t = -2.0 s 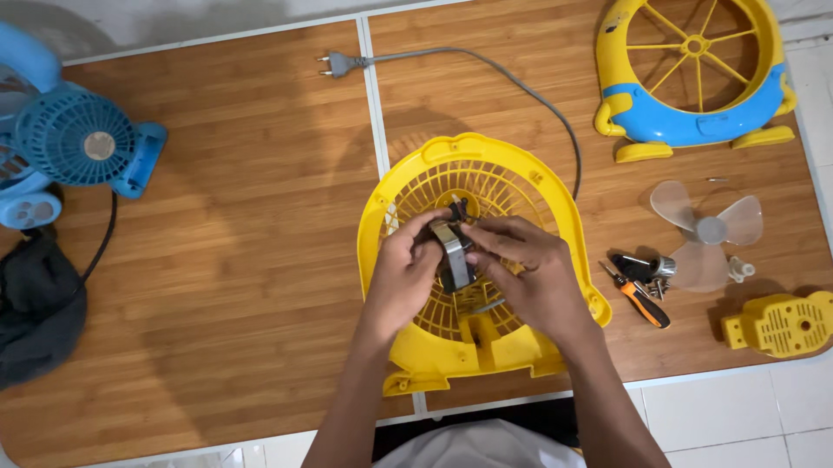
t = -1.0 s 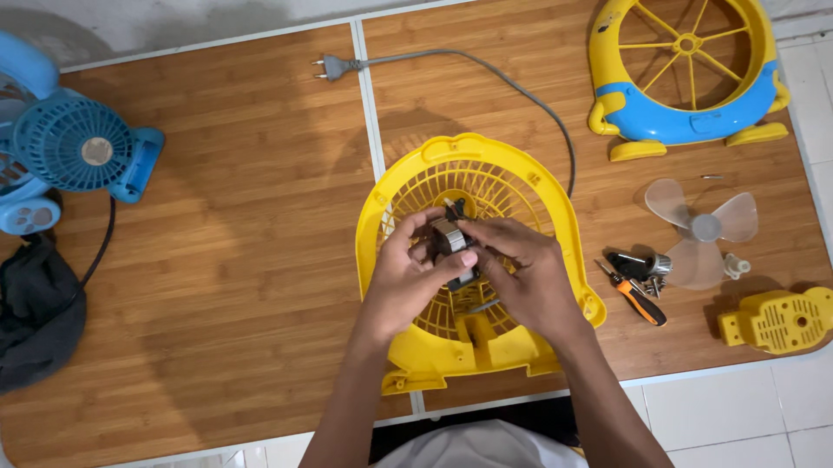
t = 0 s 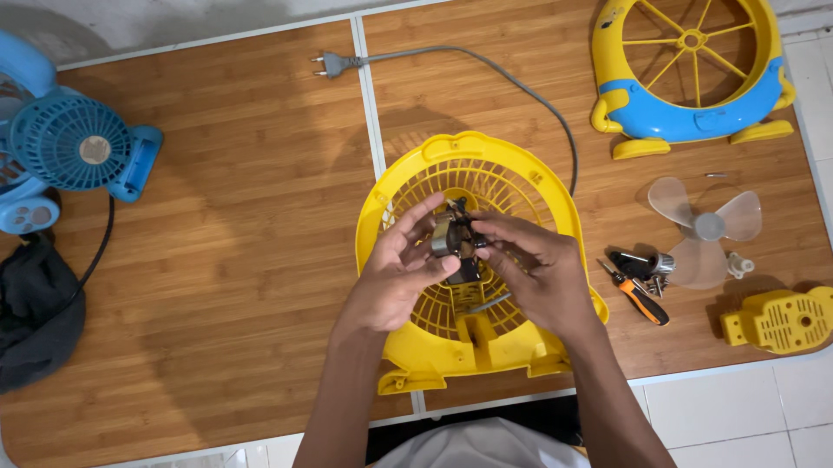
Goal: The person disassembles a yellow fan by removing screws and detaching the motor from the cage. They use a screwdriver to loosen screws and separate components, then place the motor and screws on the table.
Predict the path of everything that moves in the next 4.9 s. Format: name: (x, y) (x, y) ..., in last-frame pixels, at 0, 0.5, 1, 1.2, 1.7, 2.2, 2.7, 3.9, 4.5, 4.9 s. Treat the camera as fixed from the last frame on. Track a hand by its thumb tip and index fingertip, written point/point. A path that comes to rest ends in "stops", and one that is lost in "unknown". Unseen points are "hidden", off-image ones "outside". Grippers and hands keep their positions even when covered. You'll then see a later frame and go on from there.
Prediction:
metal fan motor with coil: (450, 246) (451, 246) (451, 246) (452, 246) (454, 243) (452, 236) (470, 236) (466, 236) (474, 240) (488, 238)
left hand: (455, 265)/(440, 198) (459, 269)/(439, 199) (461, 269)/(441, 199) (461, 267)/(441, 198) (469, 270)/(441, 196) (477, 256)/(434, 202) (448, 240)/(438, 206) (456, 238)/(456, 222) (466, 236)/(469, 223) (477, 236)/(479, 222)
right hand: (484, 255)/(476, 223) (472, 259)/(463, 228) (473, 261)/(458, 233) (478, 262)/(460, 236) (486, 256)/(478, 231) (468, 273)/(474, 224) (488, 243)/(495, 198) (488, 240)/(485, 214) (497, 240)/(502, 211) (552, 263)/(587, 239)

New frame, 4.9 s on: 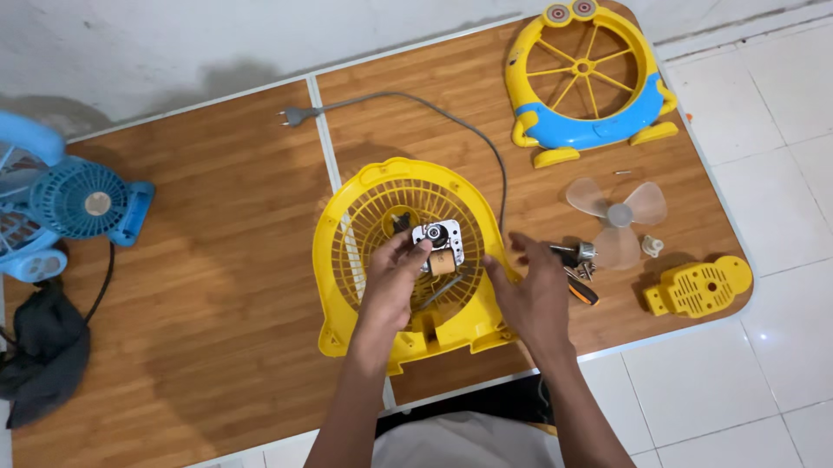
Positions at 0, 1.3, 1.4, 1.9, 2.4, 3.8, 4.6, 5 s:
metal fan motor with coil: (439, 246) (490, 237) (490, 237) (495, 237) (496, 240) (468, 244) stops
yellow fan cage: (409, 261) (436, 250) stops
metal rotor with shaft: (583, 251) (583, 251) (583, 251) (586, 244) (600, 238) (476, 221) stops
left hand: (428, 244)/(431, 233) (479, 234)/(479, 223) (480, 235)/(480, 225) (487, 236)/(484, 226) (486, 237)/(484, 225) (468, 243)/(468, 231) (467, 242)/(470, 230) (460, 239)/(464, 228)
right hand: (486, 258)/(514, 235) (579, 265)/(592, 241) (575, 266)/(585, 239) (578, 263)/(583, 233) (583, 247)/(606, 234) (487, 237)/(482, 218) (485, 240)/(482, 218) (480, 239)/(482, 213)

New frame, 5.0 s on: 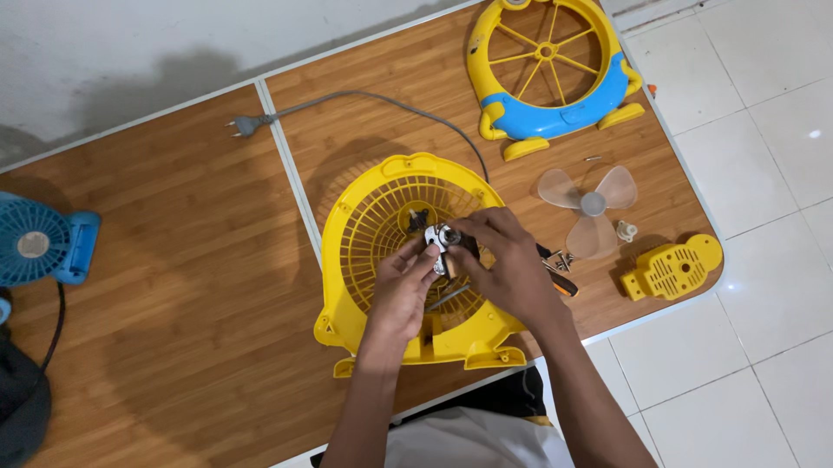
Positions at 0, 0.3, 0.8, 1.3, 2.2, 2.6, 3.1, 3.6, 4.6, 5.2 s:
metal fan motor with coil: (444, 250) (443, 250) (446, 249) (458, 247) (466, 246) (465, 247) (461, 247) (457, 252) stops
black motor bracket: (544, 252) (544, 252) (544, 252) (539, 250) (531, 247) (528, 250) (541, 228) (479, 237) (464, 245) (463, 244)
right hand: (456, 252)/(455, 224) (452, 251)/(458, 225) (460, 250)/(468, 231) (476, 254)/(495, 222) (543, 261)/(547, 244) (544, 261)/(545, 248) (562, 238)/(559, 227) (505, 236)/(495, 228) (488, 242)/(484, 233) (469, 263)/(471, 223)

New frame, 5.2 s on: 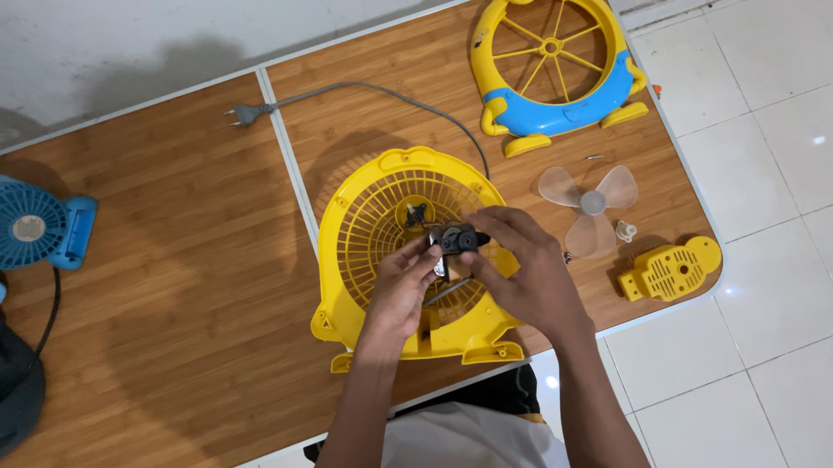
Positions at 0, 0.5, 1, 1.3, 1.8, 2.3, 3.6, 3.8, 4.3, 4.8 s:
right hand: (467, 258)/(470, 219) (460, 260)/(460, 228) (461, 263)/(459, 232) (460, 259)/(456, 232) (464, 246)/(467, 208) (467, 241)/(465, 226) (579, 246)/(585, 235) (570, 258)/(576, 247) (559, 258)/(564, 251) (569, 239)/(568, 235)

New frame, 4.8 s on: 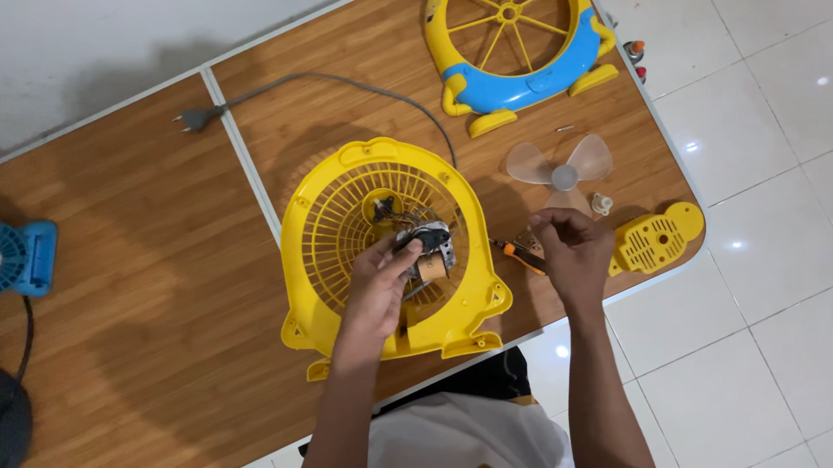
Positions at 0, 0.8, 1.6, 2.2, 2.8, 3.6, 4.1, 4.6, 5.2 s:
metal fan motor with coil: (427, 251) (422, 255) (423, 255) (427, 252) (420, 254) (398, 257) (393, 258) (381, 258) (373, 255)
black motor bracket: (426, 241) (421, 243) (422, 243) (427, 240) (419, 242) (397, 247) (392, 249) (383, 251) (378, 248)
orange and black screwdriver: (521, 256) hidden hidden (517, 254) (524, 250) (473, 256) (461, 261) (437, 270) (430, 267)
small metal screw: (528, 227) (441, 237) (440, 237) (442, 236) (434, 237) (416, 241) (413, 243) (403, 245) (396, 243)
left hand: (415, 246)/(418, 234) (414, 248)/(418, 240) (416, 248)/(419, 240) (416, 245)/(419, 236) (408, 247)/(411, 237) (394, 256)/(393, 237) (390, 259)/(388, 243) (382, 257)/(377, 238) (376, 257)/(366, 238)
right hand: (538, 219)/(537, 214) (449, 243)/(447, 230) (446, 246)/(445, 226) (512, 261)/(518, 238) (529, 264)/(535, 241) (468, 263)/(474, 247) (459, 268)/(465, 250) (431, 272)/(437, 253) (431, 279)/(441, 256)

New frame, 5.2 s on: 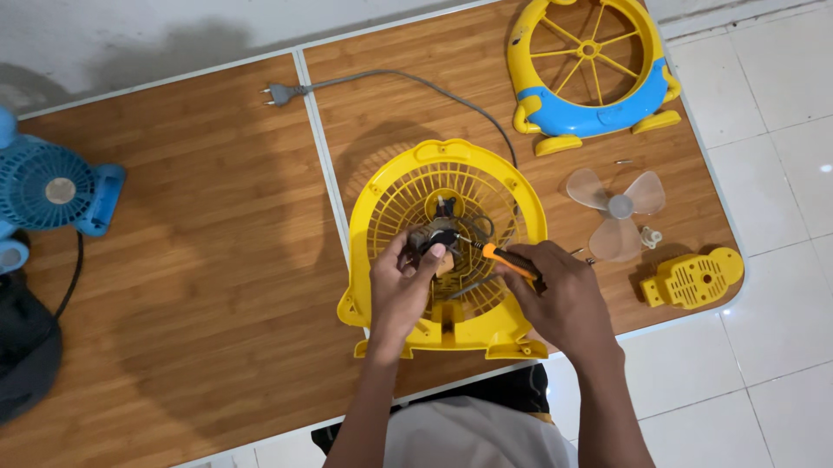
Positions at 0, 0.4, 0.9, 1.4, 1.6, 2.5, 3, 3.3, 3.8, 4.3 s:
right hand: (499, 273)/(511, 254) (501, 271)/(525, 253) (492, 274)/(521, 248) (498, 267)/(516, 255) (500, 266)/(521, 269) (487, 277)/(504, 254) (492, 273)/(505, 274) (487, 276)/(511, 256) (489, 273)/(500, 259) (492, 270)/(508, 254)

